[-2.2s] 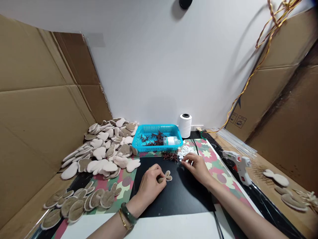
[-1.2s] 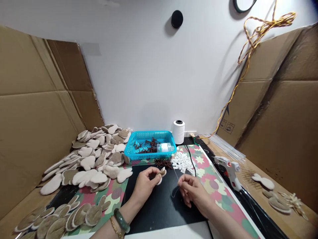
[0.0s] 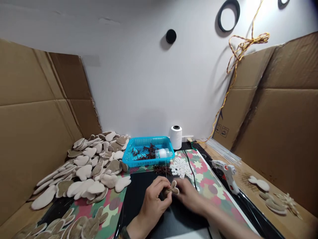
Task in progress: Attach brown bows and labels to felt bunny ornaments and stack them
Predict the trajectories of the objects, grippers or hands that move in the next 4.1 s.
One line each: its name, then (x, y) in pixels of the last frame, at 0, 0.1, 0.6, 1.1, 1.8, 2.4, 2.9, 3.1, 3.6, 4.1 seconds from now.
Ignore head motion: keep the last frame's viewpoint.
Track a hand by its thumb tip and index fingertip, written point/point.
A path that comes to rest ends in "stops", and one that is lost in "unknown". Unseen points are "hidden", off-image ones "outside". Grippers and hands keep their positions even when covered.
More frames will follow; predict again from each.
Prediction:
brown felt bunny: (171, 189) (169, 188) (167, 185) (167, 185) (171, 191) (172, 191) (163, 178) (166, 186) (160, 176) (166, 184)
thin hanging string: (167, 178) (165, 175) (162, 171) (162, 169) (165, 170) (168, 180) hidden hidden hidden hidden
left hand: (167, 192)/(172, 193) (166, 190)/(170, 191) (164, 188)/(169, 189) (163, 187)/(167, 188) (166, 190)/(171, 191) (167, 190)/(172, 191) (162, 181)/(162, 182) (163, 186)/(166, 187) (159, 177)/(159, 178) (167, 186)/(167, 188)
right hand: (171, 190)/(174, 196) (172, 199)/(173, 207) (169, 193)/(171, 199) (165, 194)/(170, 200) (169, 185)/(170, 185) (171, 183)/(166, 183) (165, 185)/(167, 192) (163, 175)/(166, 179) (162, 178)/(164, 183) (156, 171)/(161, 175)

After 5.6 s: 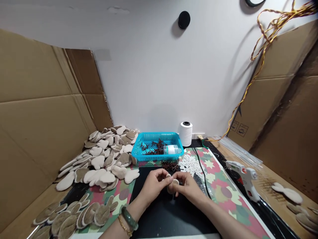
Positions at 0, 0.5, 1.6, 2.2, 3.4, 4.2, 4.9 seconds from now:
brown felt bunny: (173, 183) (172, 182) (171, 186) (172, 179) (157, 193) (114, 210) (108, 211)
brown felt bunny with white back: (131, 175) (131, 175) (131, 175) (131, 175) (131, 175) (150, 182) (166, 196)
left hand: (175, 177)/(170, 180) (171, 172)/(166, 177) (173, 176)/(169, 176) (169, 175)/(168, 174) (156, 193)/(158, 177) (123, 206)/(128, 208) (166, 197)/(167, 201)
right hand: (168, 186)/(170, 185) (167, 185)/(170, 185) (167, 187)/(173, 177) (167, 186)/(173, 176) (165, 193)/(167, 180) (156, 177)/(149, 181) (173, 200)/(170, 202)

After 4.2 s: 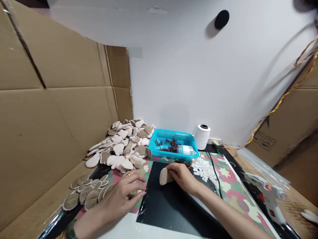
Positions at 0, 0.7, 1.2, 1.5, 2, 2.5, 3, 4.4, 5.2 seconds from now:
brown felt bunny with white back: (165, 176) (181, 192) (180, 188) (179, 186) (178, 187) (178, 187) (179, 188) (181, 188) (200, 184)
thin hanging string: hidden hidden hidden hidden hidden hidden hidden (189, 165) (200, 192)
left hand: (143, 191)/(147, 194) (180, 193)/(181, 197) (180, 189)/(179, 193) (177, 188)/(176, 192) (177, 189)/(177, 192) (177, 188)/(177, 192) (177, 188)/(179, 188) (175, 189)/(179, 189) (199, 185)/(197, 186)
right hand: (171, 172)/(164, 175) (187, 197)/(183, 198) (186, 195)/(182, 196) (185, 190)/(182, 195) (184, 190)/(183, 195) (182, 193)/(182, 195) (183, 192)/(183, 194) (193, 167)/(191, 167) (199, 193)/(201, 199)

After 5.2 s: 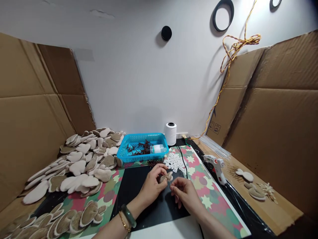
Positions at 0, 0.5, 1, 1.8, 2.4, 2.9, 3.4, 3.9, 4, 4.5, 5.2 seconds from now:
brown felt bunny with white back: (166, 177) (166, 178) (165, 176) (165, 175) (159, 176) (165, 179) (163, 178) (159, 171) (161, 174) (155, 167) (158, 170)
thin hanging string: (169, 184) (161, 166) (160, 164) (159, 162) (160, 166) hidden hidden hidden hidden hidden hidden
left hand: (167, 178)/(166, 180) (163, 180)/(165, 181) (161, 178)/(164, 179) (160, 177)/(165, 177) (158, 176)/(163, 175) (160, 179)/(166, 178) (160, 178)/(165, 177) (158, 171)/(158, 171) (159, 175)/(161, 174) (156, 169)/(154, 167) (159, 170)/(156, 169)
right hand: (168, 185)/(171, 190) (170, 190)/(169, 198) (164, 182)/(167, 188) (161, 168)/(164, 172) (164, 174)/(161, 179) (163, 181)/(165, 183) (160, 168)/(160, 169) (159, 170)/(160, 178) (157, 165)/(160, 171) (158, 173)/(158, 176) (154, 169)/(159, 170)

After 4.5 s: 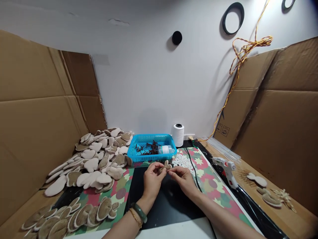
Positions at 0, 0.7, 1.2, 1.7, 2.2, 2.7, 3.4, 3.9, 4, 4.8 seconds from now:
brown felt bunny with white back: (165, 167) (168, 170) (171, 169) (174, 176) (169, 170) (170, 174) (170, 176) (169, 175) (168, 174) (171, 174)
left hand: (166, 168)/(164, 167) (170, 170)/(166, 169) (172, 173)/(169, 172) (175, 173)/(171, 173) (166, 164)/(166, 166) (169, 165)/(165, 172) (170, 167)/(166, 175) (170, 168)/(167, 167) (169, 167)/(166, 167) (173, 172)/(169, 170)
right hand: (168, 172)/(168, 176) (165, 169)/(169, 170) (170, 149)/(169, 152) (172, 164)/(174, 170) (168, 174)/(170, 175) (164, 180)/(167, 181) (163, 184)/(168, 182) (164, 186)/(164, 175) (164, 188)/(163, 173) (165, 183)/(165, 167)

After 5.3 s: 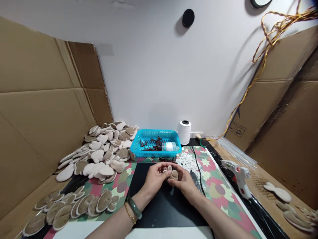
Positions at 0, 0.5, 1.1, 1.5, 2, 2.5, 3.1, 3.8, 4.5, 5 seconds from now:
brown felt bunny with white back: (172, 174) (171, 175) (169, 178) (142, 190) (102, 207) (84, 190) (81, 188) stops
brown felt bunny: hidden hidden hidden hidden hidden (139, 175) (165, 187) (164, 181) (162, 182) (162, 183)
brown felt bunny cutout: hidden hidden hidden hidden (112, 174) (119, 175) stops
left hand: (174, 171)/(172, 166) (173, 171)/(171, 169) (172, 170)/(171, 171) (133, 190)/(137, 193) (109, 208)/(113, 204) (91, 187)/(94, 187) (161, 193)/(168, 192) (163, 186)/(165, 187) (162, 183)/(163, 187) (160, 183)/(163, 186)
right hand: (166, 181)/(167, 165) (164, 185)/(169, 162) (167, 176)/(166, 167) (150, 179)/(148, 176) (109, 181)/(104, 179) (143, 171)/(137, 175) (172, 185)/(168, 188) (171, 183)/(166, 187) (167, 182)/(167, 187) (167, 185)/(167, 187)

